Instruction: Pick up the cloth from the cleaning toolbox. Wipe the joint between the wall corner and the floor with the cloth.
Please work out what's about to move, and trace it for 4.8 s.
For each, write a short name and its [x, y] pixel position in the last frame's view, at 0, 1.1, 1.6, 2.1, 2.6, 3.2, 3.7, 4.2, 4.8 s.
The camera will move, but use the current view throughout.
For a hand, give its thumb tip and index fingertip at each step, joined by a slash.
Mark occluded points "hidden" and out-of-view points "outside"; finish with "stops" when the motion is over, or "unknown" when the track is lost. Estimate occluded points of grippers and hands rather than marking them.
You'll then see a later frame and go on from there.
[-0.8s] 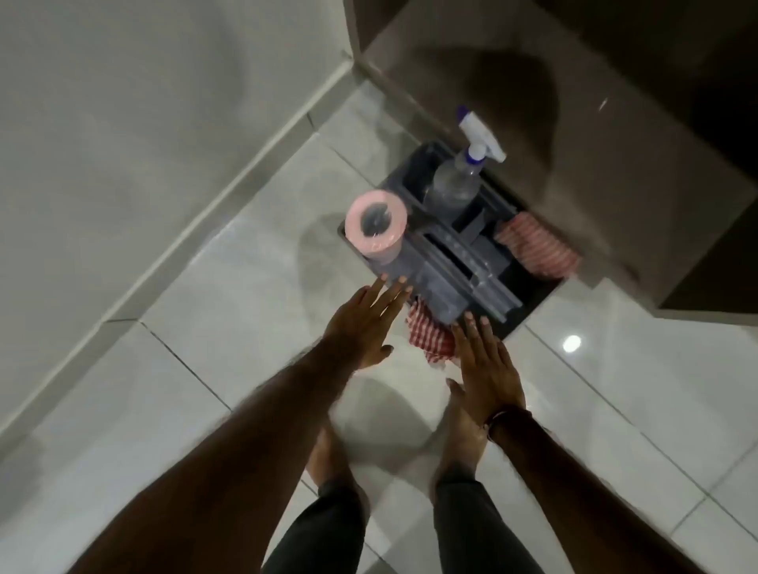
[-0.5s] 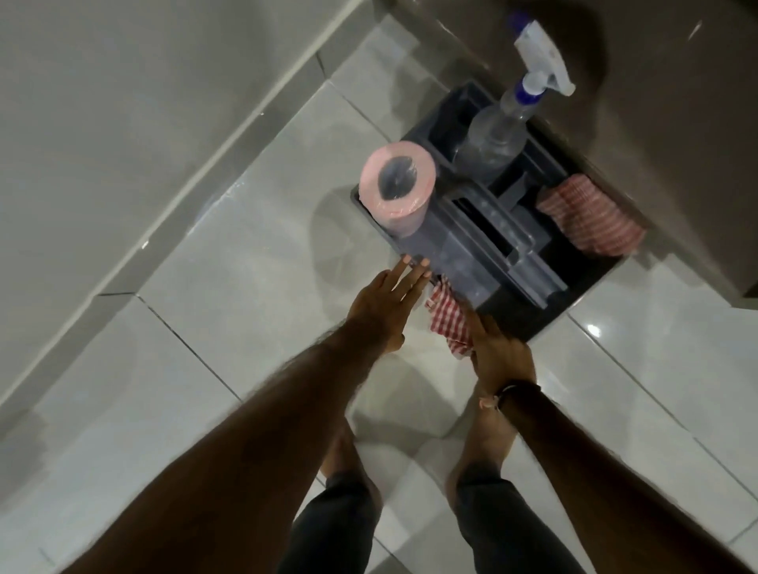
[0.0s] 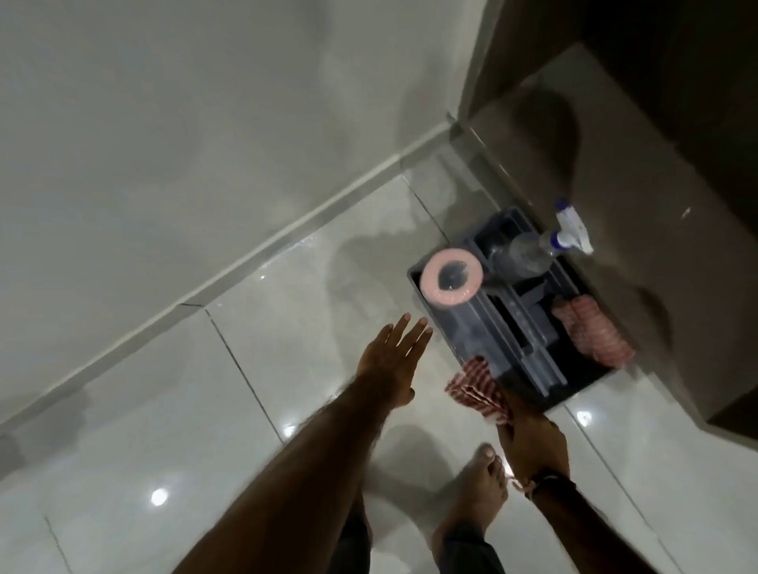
red and white checkered cloth: [478, 389] [292, 293] [254, 291] [295, 263] [337, 234] [289, 275] [364, 216] [325, 243] [322, 250]
left hand: [413, 383]/[426, 320] [291, 361]/[255, 329] [286, 343]/[252, 323] [289, 343]/[253, 323] stops
right hand: [492, 421]/[498, 398] [294, 296]/[289, 288] [262, 287]/[249, 290] [305, 257]/[292, 252] [359, 241]/[335, 228] [306, 274]/[284, 272] [352, 237]/[360, 221] [297, 258]/[311, 242] [303, 250]/[314, 237]

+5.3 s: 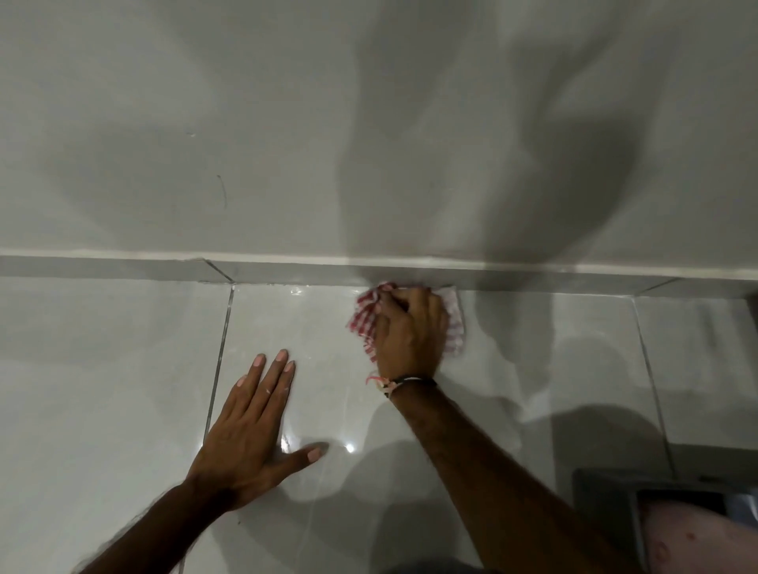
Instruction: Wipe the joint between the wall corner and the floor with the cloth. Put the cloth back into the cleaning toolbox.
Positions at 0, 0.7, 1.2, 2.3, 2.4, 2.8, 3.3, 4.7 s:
red and white checkered cloth: [403, 317] [500, 323] [234, 309] [202, 375] [198, 322] [372, 309] [416, 317] [425, 302]
left hand: [323, 445]/[289, 361] [324, 443]/[289, 361] [321, 443]/[288, 371] [310, 538]/[292, 469] [307, 540]/[291, 469] [306, 541]/[291, 470] [282, 507]/[286, 461] [305, 397]/[330, 206]
right hand: [385, 308]/[381, 299] [484, 328]/[493, 311] [228, 323]/[208, 303] [217, 396]/[193, 391] [212, 339]/[186, 329] [393, 331]/[373, 303] [387, 341]/[404, 311] [450, 308]/[455, 278]

